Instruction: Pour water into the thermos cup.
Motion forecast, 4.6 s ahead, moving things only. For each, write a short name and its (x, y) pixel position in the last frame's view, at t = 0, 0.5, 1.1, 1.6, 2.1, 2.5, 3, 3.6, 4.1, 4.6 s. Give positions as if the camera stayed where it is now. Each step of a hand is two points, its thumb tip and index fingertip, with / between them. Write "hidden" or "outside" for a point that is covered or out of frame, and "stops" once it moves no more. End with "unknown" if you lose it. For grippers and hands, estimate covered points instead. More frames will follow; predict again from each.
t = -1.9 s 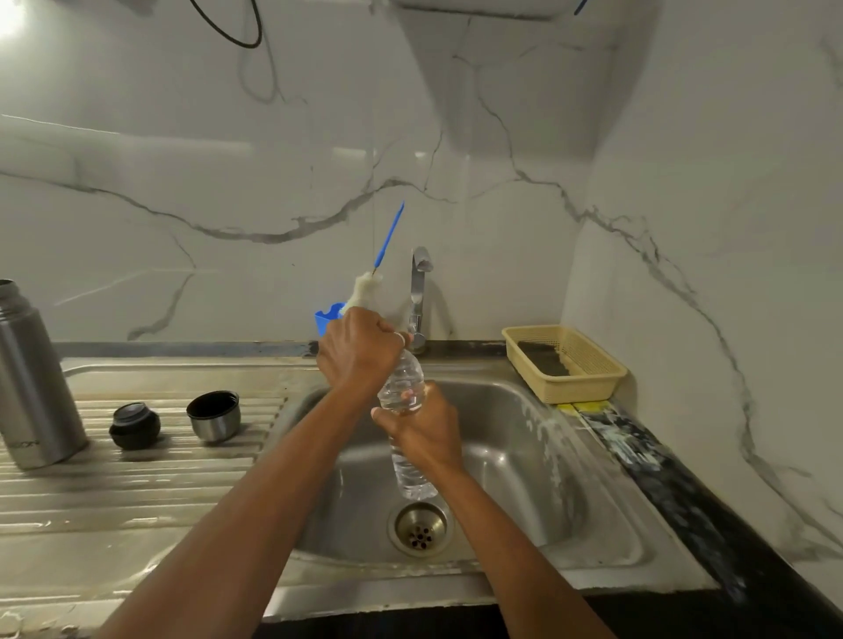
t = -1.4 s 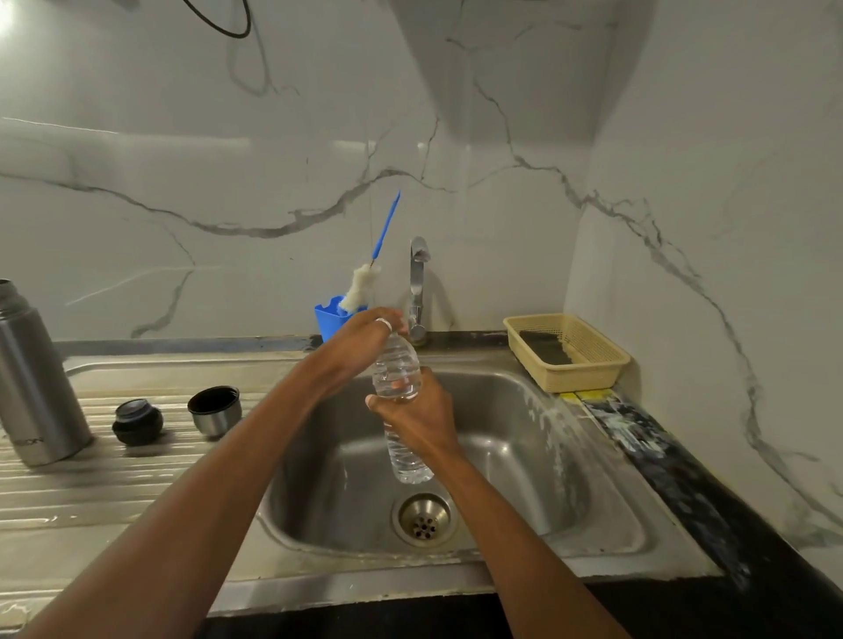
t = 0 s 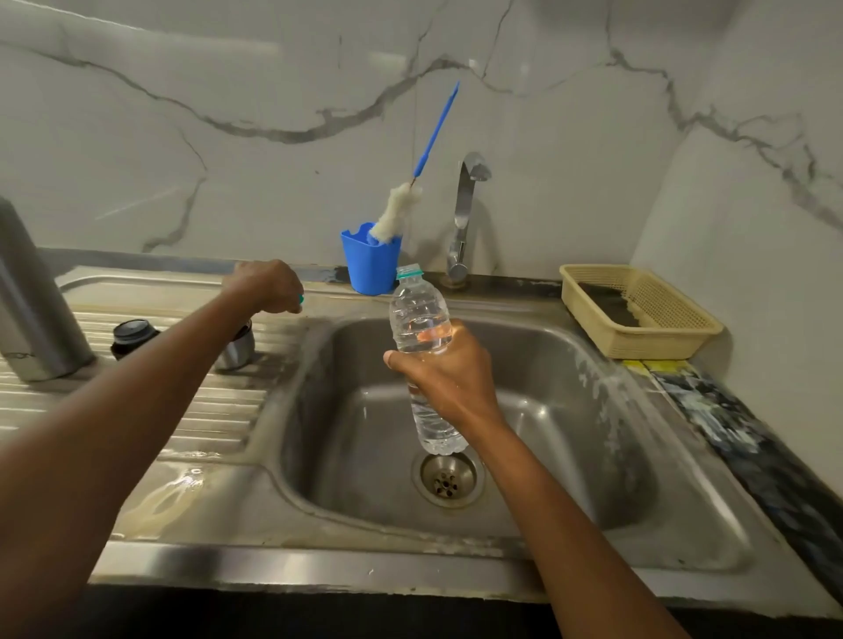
clear plastic water bottle: (428, 362) (425, 366) (326, 365) (277, 346) (277, 338) (331, 305) (500, 328) (513, 310) (532, 277) (526, 267)
steel thermos flask: (29, 296) (29, 296) (29, 296) (29, 296) (16, 276) (15, 126) (379, 305) (389, 355) (388, 367) (395, 371)
left hand: (301, 307)/(295, 293) (281, 270)/(282, 265) (82, 246)/(20, 216) (53, 266)/outside (38, 270)/outside (42, 109)/outside (411, 315)/(361, 276) (414, 377)/(380, 330) (416, 390)/(388, 340) (422, 391)/(392, 347)
right hand: (390, 354)/(407, 353) (386, 360)/(405, 352) (280, 363)/(311, 334) (222, 341)/(268, 311) (217, 330)/(266, 300) (271, 290)/(315, 266) (444, 318)/(469, 295) (508, 339)/(503, 282) (515, 275)/(479, 254) (517, 276)/(484, 249)

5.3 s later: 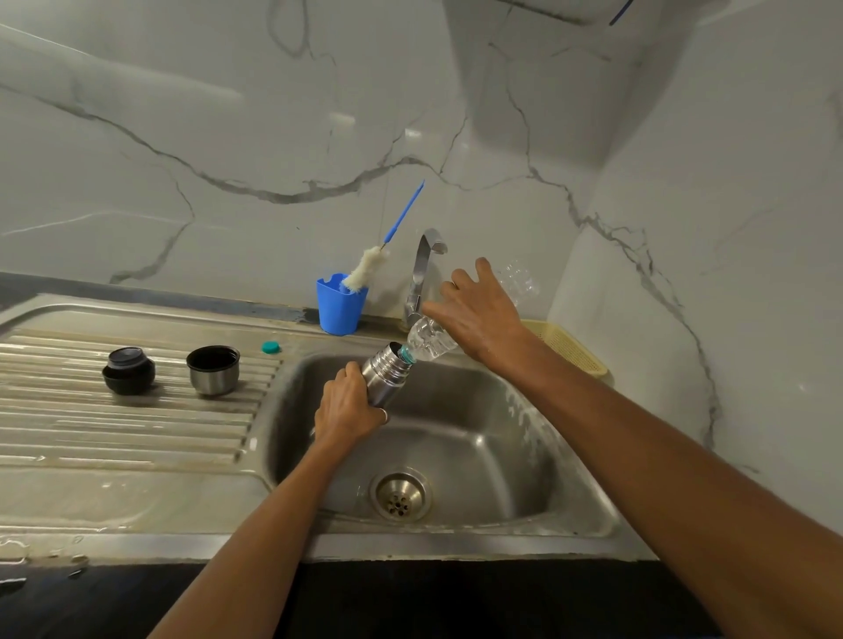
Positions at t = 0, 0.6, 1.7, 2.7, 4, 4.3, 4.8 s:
clear plastic water bottle: (469, 314) (462, 309) (460, 301) (458, 299) (452, 277) (456, 278) (474, 325)
right hand: (455, 330)/(434, 307) (454, 329)/(429, 302) (452, 331)/(424, 299) (452, 330)/(423, 297) (451, 299)/(421, 278) (452, 303)/(423, 276) (473, 334)/(453, 303)

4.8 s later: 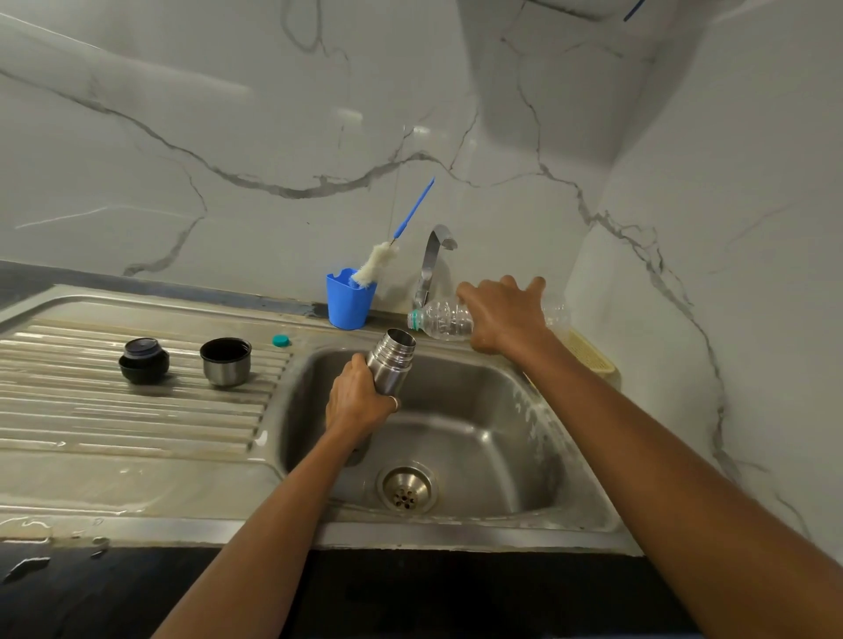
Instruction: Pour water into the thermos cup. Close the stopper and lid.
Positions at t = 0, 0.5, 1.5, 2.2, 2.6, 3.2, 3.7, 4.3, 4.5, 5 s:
clear plastic water bottle: (485, 319) (460, 379) (359, 295) (239, 270) (241, 282) stops
steel thermos flask: (375, 395) (371, 392) (258, 291) (117, 298) (105, 305) (41, 318) (71, 311) (318, 351) (342, 368) (346, 391)
black thermos stopper: (144, 361) (144, 361) (144, 361) hidden hidden (149, 367) (168, 307) (374, 266) (395, 258) (361, 301)
left hand: (398, 404)/(371, 367) (394, 397)/(365, 366) (306, 284)/(251, 254) (162, 287)/(133, 263) (145, 294)/(123, 269) (82, 308)/(60, 277) (117, 304)/(91, 269) (350, 349)/(317, 315) (371, 365)/(338, 337) (377, 388)/(345, 359)
right hand: (482, 329)/(463, 298) (417, 380)/(449, 365) (319, 282)/(374, 268) (212, 266)/(261, 253) (204, 290)/(261, 271) (118, 351)/(108, 328) (136, 325)/(155, 287) (359, 259)/(382, 251) (385, 253)/(401, 241) (349, 306)/(361, 279)

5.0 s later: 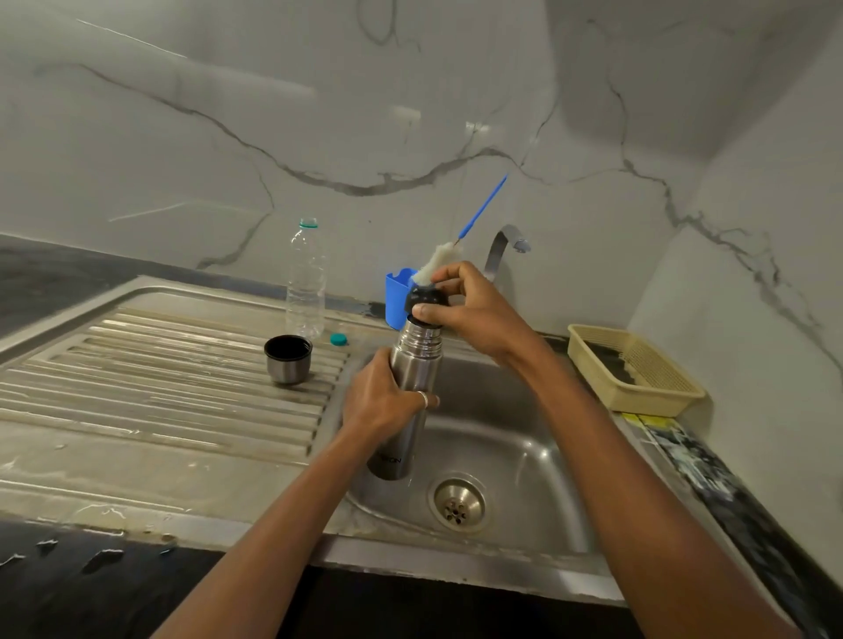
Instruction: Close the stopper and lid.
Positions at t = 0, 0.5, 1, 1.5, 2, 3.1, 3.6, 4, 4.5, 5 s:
black thermos stopper: (427, 306) (423, 334) (424, 340) (424, 338) (426, 341) (429, 343) (433, 342) (431, 347) stops
left hand: (439, 399)/(406, 365) (441, 409)/(409, 372) (438, 413)/(408, 373) (436, 411)/(407, 372) (436, 415)/(408, 376) stops
right hand: (416, 311)/(429, 283) (435, 350)/(404, 319) (411, 352)/(415, 328) (419, 350)/(411, 324) (410, 362)/(412, 337) (420, 349)/(419, 332) (413, 345)/(417, 320) (404, 322)/(456, 349) (404, 337)/(441, 348) (412, 336)/(437, 344)

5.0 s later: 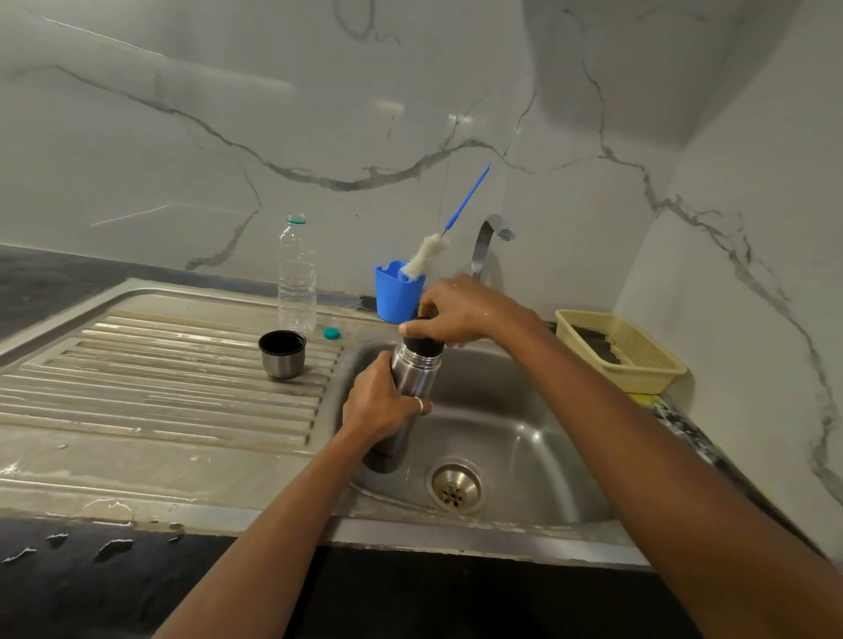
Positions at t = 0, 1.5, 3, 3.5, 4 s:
steel cup lid: (282, 353) (282, 353) (277, 323) (431, 266) (422, 331)
right hand: (403, 325)/(427, 332) (418, 306)/(431, 325) (265, 337)/(294, 292) (427, 287)/(417, 256) (433, 346)/(402, 318)

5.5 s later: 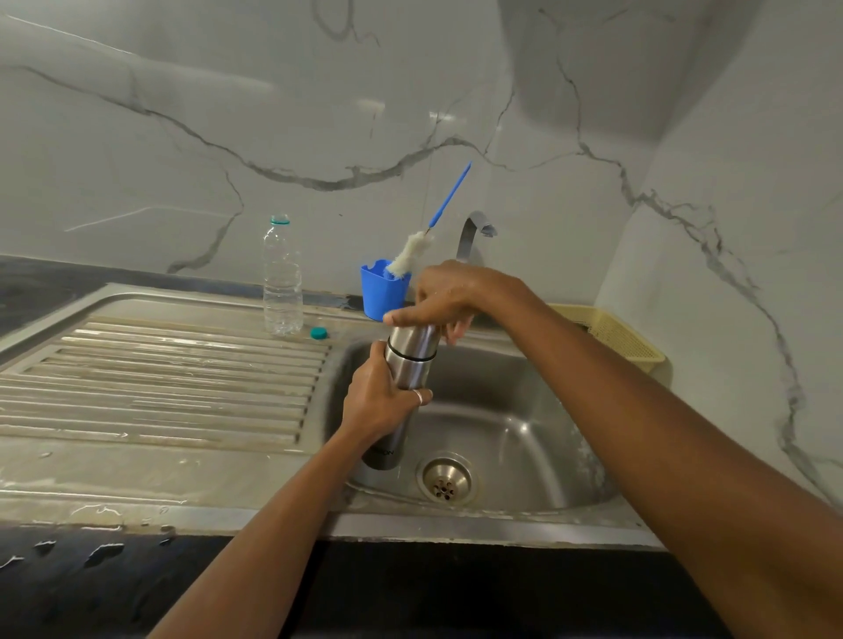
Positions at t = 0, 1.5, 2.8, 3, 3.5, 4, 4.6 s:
steel thermos flask: (399, 399) (401, 396) (397, 369) (365, 319) (212, 296) (194, 311) (192, 311)
steel cup lid: (415, 336) (415, 338) (400, 296) (378, 238) (209, 201) (188, 223) (183, 223)
left hand: (433, 395)/(401, 357) (441, 395)/(409, 356) (430, 356)/(390, 321) (413, 319)/(356, 266) (227, 292)/(202, 257) (208, 308)/(195, 274) (179, 317)/(134, 292)
right hand: (388, 317)/(429, 324) (394, 306)/(424, 320) (382, 414)/(389, 375) (352, 365)/(355, 338) (181, 334)/(218, 314) (171, 346)/(208, 325) (178, 366)/(246, 326)

